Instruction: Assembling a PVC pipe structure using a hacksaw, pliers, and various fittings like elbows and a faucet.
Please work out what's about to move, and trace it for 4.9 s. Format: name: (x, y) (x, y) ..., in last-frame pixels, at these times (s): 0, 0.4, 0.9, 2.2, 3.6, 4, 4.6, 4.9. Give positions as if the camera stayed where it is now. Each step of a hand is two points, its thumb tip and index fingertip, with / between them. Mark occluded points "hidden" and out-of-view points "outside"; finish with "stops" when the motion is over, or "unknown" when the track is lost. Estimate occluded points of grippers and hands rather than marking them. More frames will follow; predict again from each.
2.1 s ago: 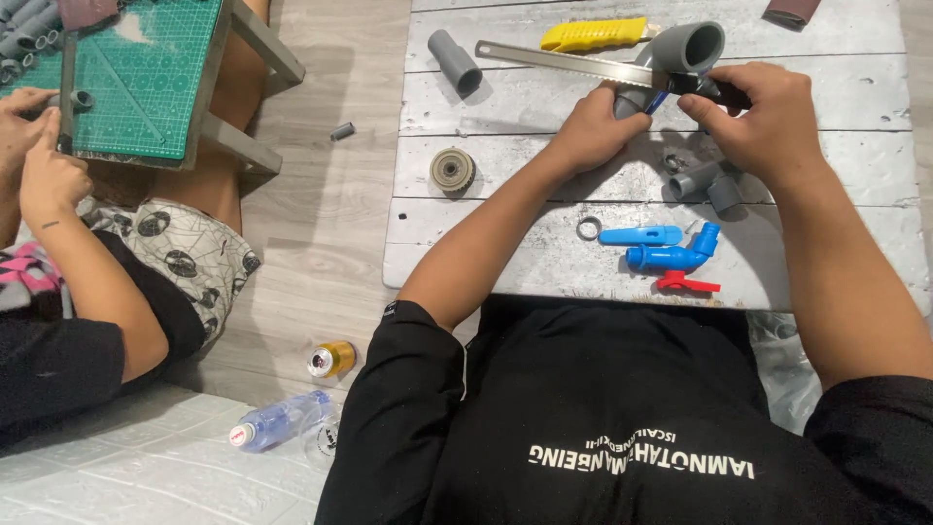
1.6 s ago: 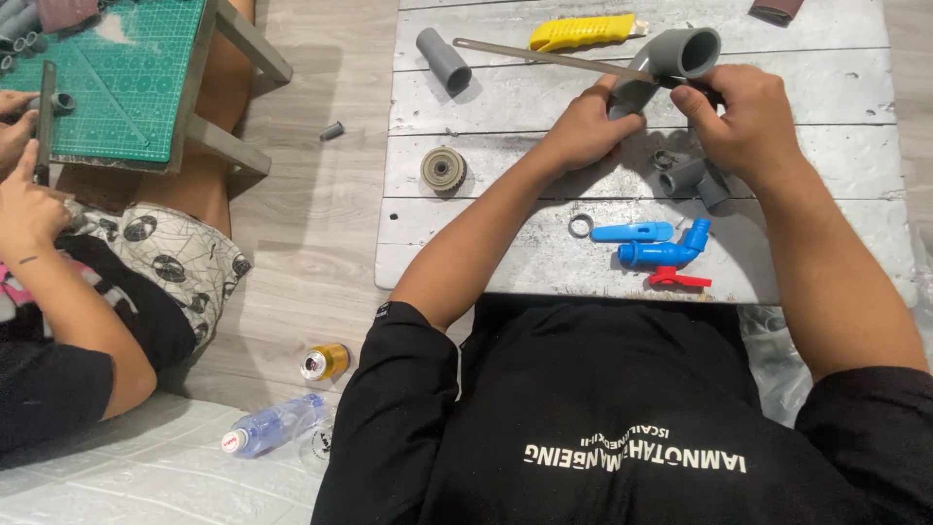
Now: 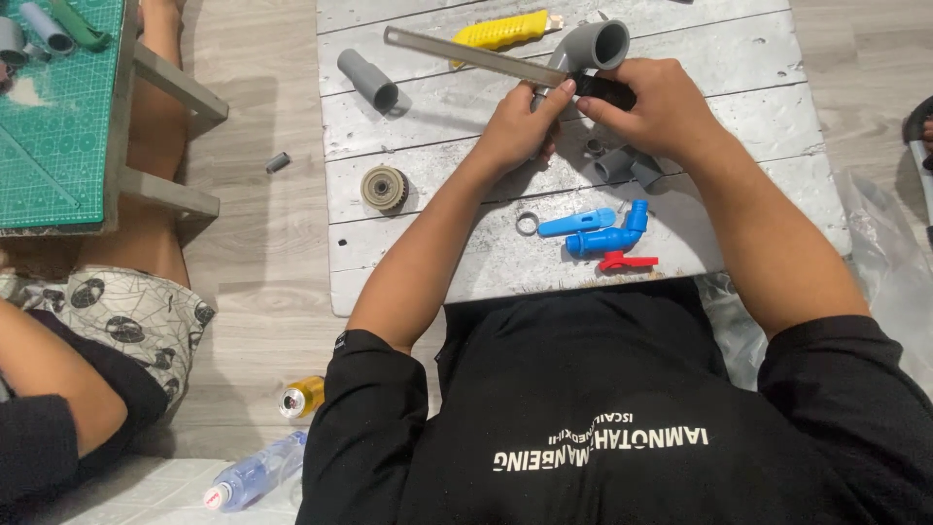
hand saw with black handle: (513, 67) (514, 67) (516, 65) (510, 58) (508, 58) (502, 58) (494, 36) (492, 35)
right hand: (589, 106)/(592, 83) (590, 108)/(593, 86) (588, 110)/(598, 92) (587, 108)/(598, 97) (584, 109)/(595, 96) (585, 110)/(597, 104) (597, 95)/(610, 109) (601, 92)/(611, 107)

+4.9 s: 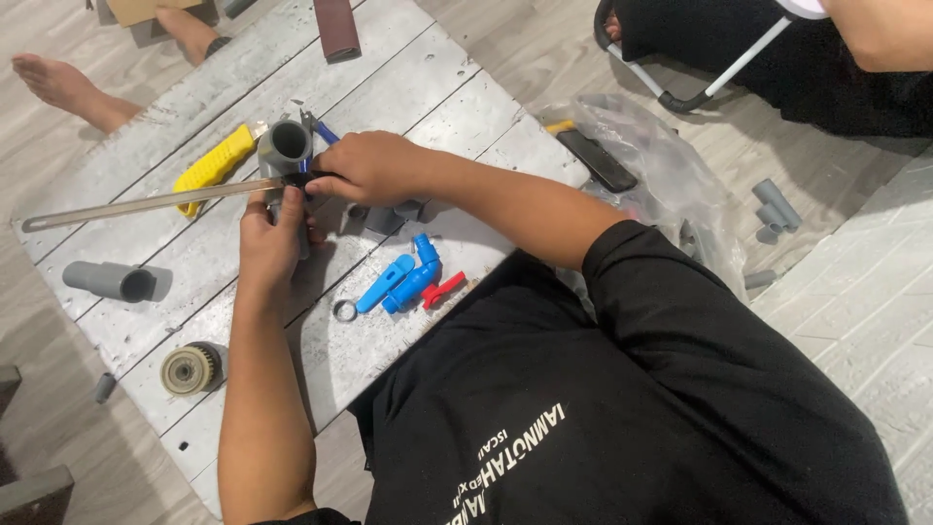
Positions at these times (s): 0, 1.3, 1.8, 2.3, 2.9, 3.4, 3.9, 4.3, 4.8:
gray PVC pipe with elbow: (286, 166) (218, 191) (213, 201) (211, 204) (207, 203) (207, 205) (205, 203) (206, 201) (194, 200)
hand saw with black handle: (178, 198) (269, 55) (288, 56) (304, 50) (296, 54) (303, 58) (303, 60) (301, 61) (262, 128)
left hand: (293, 180)/(295, 197) (257, 186)/(226, 170) (255, 192)/(210, 173) (252, 196)/(220, 182) (247, 195)/(213, 181) (248, 195)/(216, 184) (246, 195)/(213, 181) (249, 195)/(218, 182) (236, 197)/(209, 180)
right hand: (308, 182)/(337, 180) (318, 94)/(354, 123) (324, 103)/(355, 126) (325, 100)/(361, 121) (320, 101)/(357, 122) (322, 103)/(359, 123) (327, 106)/(356, 124) (324, 106)/(354, 124) (351, 94)/(352, 100)

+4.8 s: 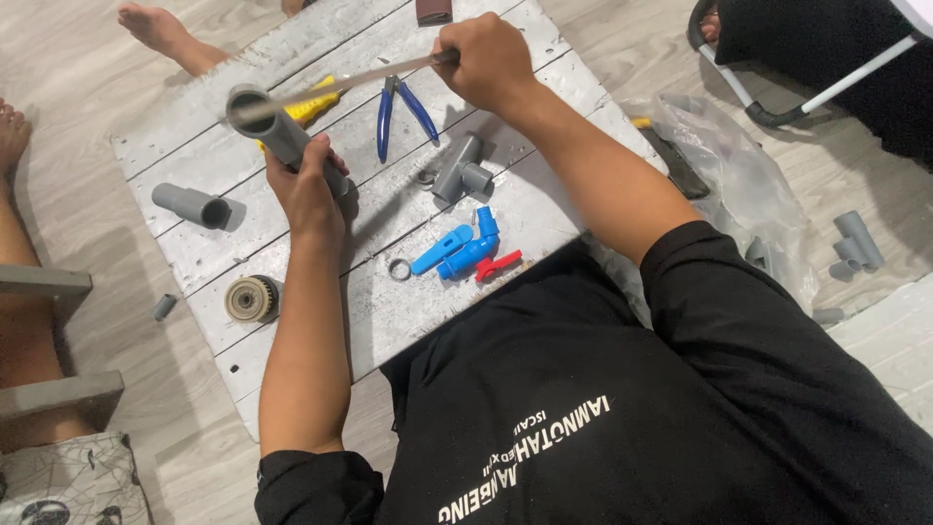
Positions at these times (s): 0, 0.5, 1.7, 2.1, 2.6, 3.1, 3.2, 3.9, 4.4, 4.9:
gray PVC pipe with elbow: (284, 139) (279, 138) (267, 120) (259, 120) (265, 122) (275, 118) (276, 119) (251, 128) (277, 132) (307, 138)
hand saw with black handle: (354, 80) (393, 152) (450, 46) (438, 68) (482, 73) (373, 100) (368, 107) (461, 23) (459, 24) (468, 67)
left hand: (322, 142)/(300, 123) (319, 141)/(300, 125) (281, 132)/(275, 111) (275, 134)/(271, 119) (280, 133)/(275, 115) (291, 131)/(285, 117) (292, 132)/(285, 119) (294, 138)/(285, 128) (317, 140)/(271, 107) (335, 153)/(256, 99)
right hand: (443, 58)/(443, 64) (432, 89)/(442, 94) (425, 43)/(452, 62) (430, 60)/(445, 76) outside/(488, 36) (427, 76)/(452, 89) (424, 82)/(449, 92) (437, 34)/(449, 46) (433, 18)/(457, 52) (446, 10)/(439, 43)

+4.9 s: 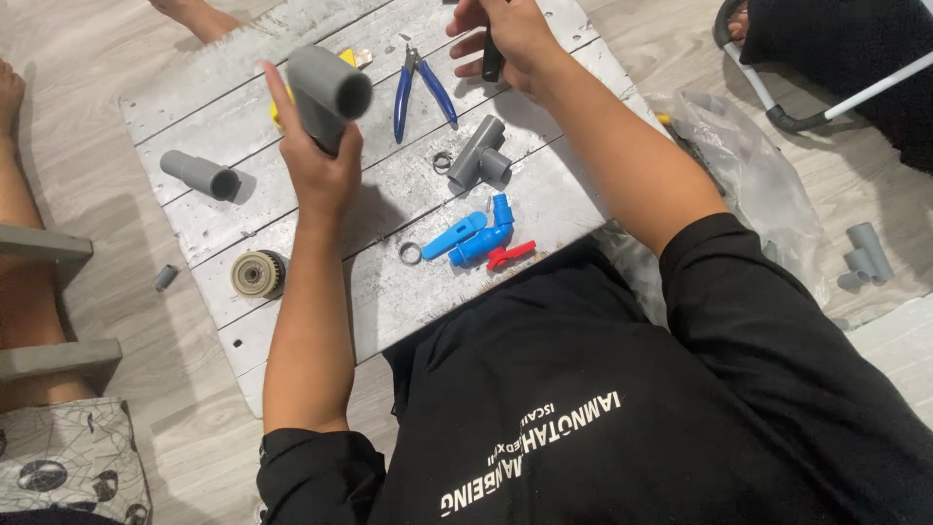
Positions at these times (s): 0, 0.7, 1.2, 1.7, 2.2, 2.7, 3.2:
gray PVC pipe with elbow: (321, 111) (258, 97) (283, 93) (292, 80) (279, 57) (338, 81) (271, 67)
hand saw with black handle: (491, 47) (460, 44) (325, 83) (325, 81) (309, 64) (287, 104) (329, 67)
left hand: (349, 128)/(270, 65) (300, 108)/(290, 96) (332, 118)/(309, 95) (331, 104)/(302, 81) (316, 108)/(288, 69) (351, 127)/(334, 76) (307, 111)/(262, 42)
right hand: outside/(463, 18) (435, 46)/(456, 64) (418, 75)/(425, 60) (413, 71)/(431, 62) (425, 66)/(442, 61) (412, 92)/(422, 87) (432, 69)/(451, 63)

